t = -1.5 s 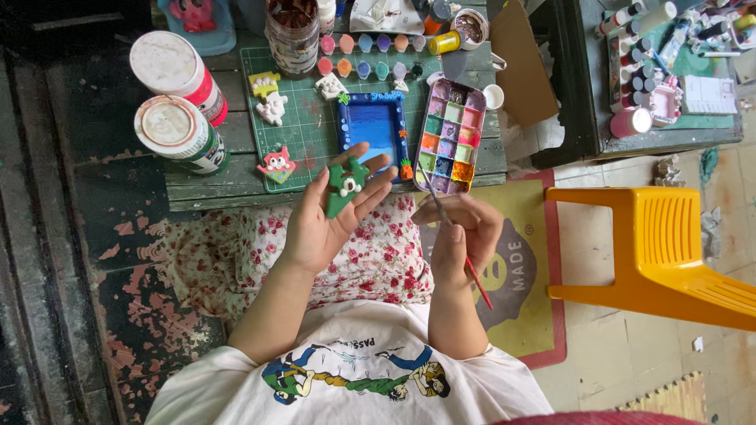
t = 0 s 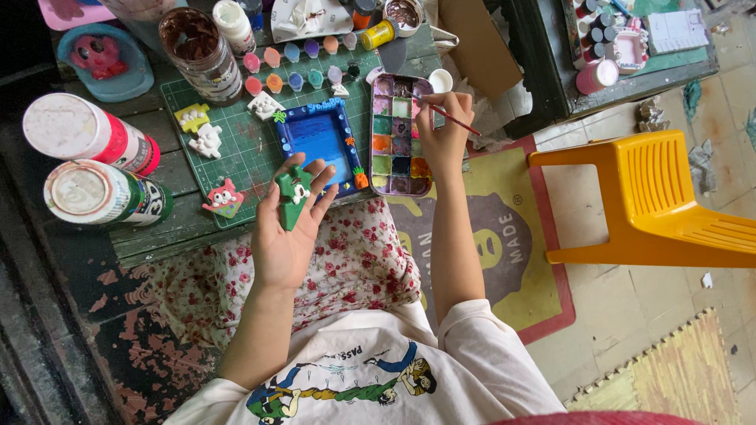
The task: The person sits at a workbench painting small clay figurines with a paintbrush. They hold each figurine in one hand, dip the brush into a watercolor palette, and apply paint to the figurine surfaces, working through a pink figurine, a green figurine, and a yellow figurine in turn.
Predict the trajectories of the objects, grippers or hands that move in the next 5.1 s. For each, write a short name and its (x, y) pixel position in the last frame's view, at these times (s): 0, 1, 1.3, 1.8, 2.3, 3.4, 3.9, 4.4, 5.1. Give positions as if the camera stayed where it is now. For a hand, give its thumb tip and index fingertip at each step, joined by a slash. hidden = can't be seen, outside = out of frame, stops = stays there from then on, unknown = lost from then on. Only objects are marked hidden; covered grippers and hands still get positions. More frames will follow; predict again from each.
red-handled paintbrush: (449, 117) (434, 293) (430, 327) (428, 347) (429, 348) (429, 351) (427, 355) stops
green clay figurine: (293, 195) (309, 260) (304, 291) (300, 309) (301, 311) stops
left hand: (272, 185)/(301, 157) (286, 256)/(323, 210) (282, 294)/(321, 239) (276, 319)/(317, 257) (279, 322)/(319, 260) (279, 325)/(319, 263) stops
right hand: (422, 101)/(426, 94) (393, 284)/(407, 271) (387, 307)/(403, 302) (381, 323)/(397, 319) (379, 318)/(393, 322) (379, 320)/(393, 326) (376, 324)/(391, 329) (374, 327)/(389, 333) (373, 331)/(391, 329)

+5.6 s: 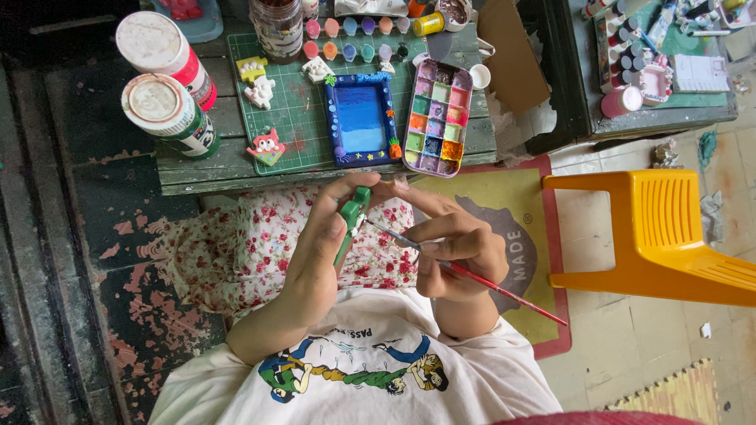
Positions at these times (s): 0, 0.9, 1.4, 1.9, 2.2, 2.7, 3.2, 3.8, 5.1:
red-handled paintbrush: (465, 272) (463, 272) (463, 274) (475, 270) (460, 281) (473, 228) (378, 185) (345, 159) (272, 104)
green clay figurine: (352, 217) (352, 216) (351, 216) (348, 210) (348, 203) (346, 175) (336, 182) (319, 153) hidden
left hand: (338, 220)/(372, 179) (338, 218)/(374, 178) (336, 217)/(372, 178) (323, 195)/(374, 173) (321, 184)/(374, 166) (326, 158)/(369, 139) (314, 165)/(345, 148) (271, 168)/(306, 149) (236, 176)/(234, 150)
right hand: (421, 247)/(437, 245) (418, 245)/(435, 245) (417, 246)/(434, 248) (431, 248)/(446, 244) (410, 240)/(427, 245) (448, 193)/(436, 183) (330, 211)/(357, 161) (301, 177)/(334, 145) (246, 103)/(257, 69)

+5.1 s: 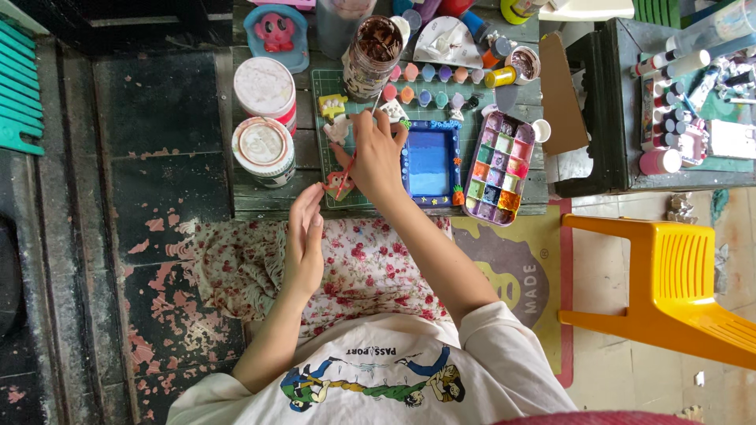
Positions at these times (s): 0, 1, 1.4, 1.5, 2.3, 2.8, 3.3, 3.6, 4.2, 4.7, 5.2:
red-handled paintbrush: (358, 148) (400, 131) (410, 140) (436, 149) (517, 198) (473, 210) (478, 217) (499, 236) (569, 161) (562, 141) (565, 139)
yellow clay figurine: (332, 105) (332, 105) (332, 105) (332, 105) (332, 94) (408, 166) (425, 188) (424, 191) (432, 181) stops
white clay figurine: (395, 111) (377, 119) (370, 119) stops
left hand: (318, 215)/(315, 187) (328, 201)/(322, 173) (341, 171)/(335, 144) (347, 157)/(337, 129) (350, 97)/(337, 71) (427, 182)/(418, 147) (444, 209)/(442, 172) (438, 211)/(435, 177) (454, 199)/(445, 169) (457, 193)/(450, 163) (455, 195)/(449, 164)
right hand: (332, 143)/(352, 116) (371, 129)/(401, 85) (380, 116)/(409, 99) (407, 119)/(426, 107) (493, 173)/(515, 188) (448, 185)/(448, 173) (450, 191)/(444, 171) (492, 197)/(463, 180) (564, 154)/(561, 148) (544, 137)/(547, 136) (547, 135)/(553, 135)

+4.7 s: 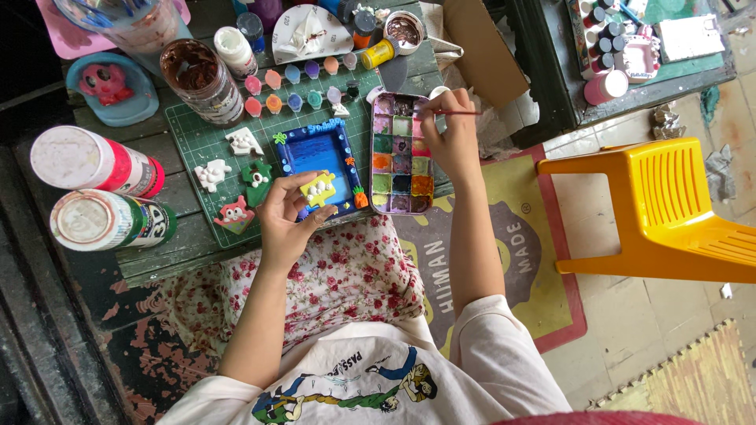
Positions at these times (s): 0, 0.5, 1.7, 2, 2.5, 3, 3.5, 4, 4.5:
red-handled paintbrush: (446, 112) (448, 109) (449, 384) (444, 410) (440, 417) stops
yellow clay figurine: (318, 189) (315, 192) (320, 315) (317, 333) (311, 340) stops
left hand: (334, 205)/(315, 176) (332, 208)/(312, 177) (340, 336)/(317, 296) (337, 351)/(314, 315) (333, 359)/(309, 324) stops
right hand: (427, 113)/(429, 111) (429, 109)/(433, 108) (407, 367)/(422, 344) (403, 396)/(423, 368) (397, 395)/(418, 376) (394, 397)/(417, 377) (396, 403)/(416, 380) (396, 398)/(416, 377) (395, 396)/(416, 375)

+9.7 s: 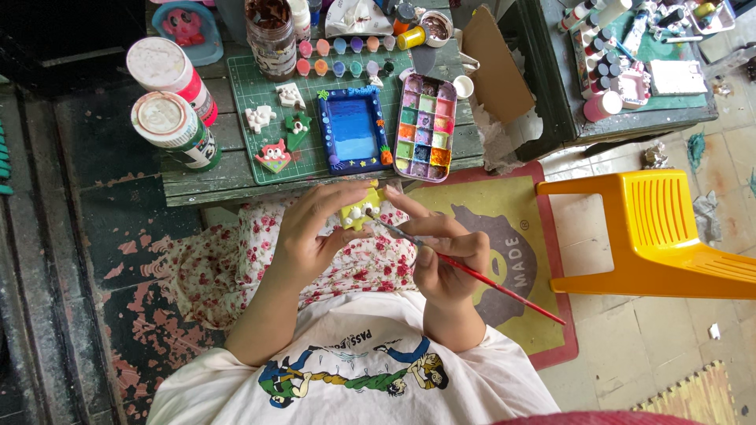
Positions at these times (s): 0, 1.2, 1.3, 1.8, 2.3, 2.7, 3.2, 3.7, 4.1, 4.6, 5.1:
red-handled paintbrush: (465, 268) (489, 99) (480, 91) (472, 85) (475, 80) (481, 84) (508, 230) (474, 270) stops
yellow clay figurine: (360, 209) (363, 144) (362, 142) (362, 140) (360, 144) (360, 150) (365, 199) (363, 220) stops
left hand: (370, 231)/(363, 192) (361, 156)/(357, 120) (361, 154)/(356, 119) (361, 152)/(356, 118) (362, 159)/(354, 122) (365, 169)/(355, 127) (373, 230)/(361, 174) (373, 247)/(362, 199) (368, 244)/(360, 202) (369, 246)/(368, 204) (369, 246)/(370, 204)
right hand: (425, 245)/(445, 241) (466, 90)/(471, 87) (461, 85)/(466, 81) (453, 88)/(458, 84) (451, 81)/(455, 77) (458, 79)/(462, 76) (478, 218)/(484, 215) (439, 256)/(448, 246) stops

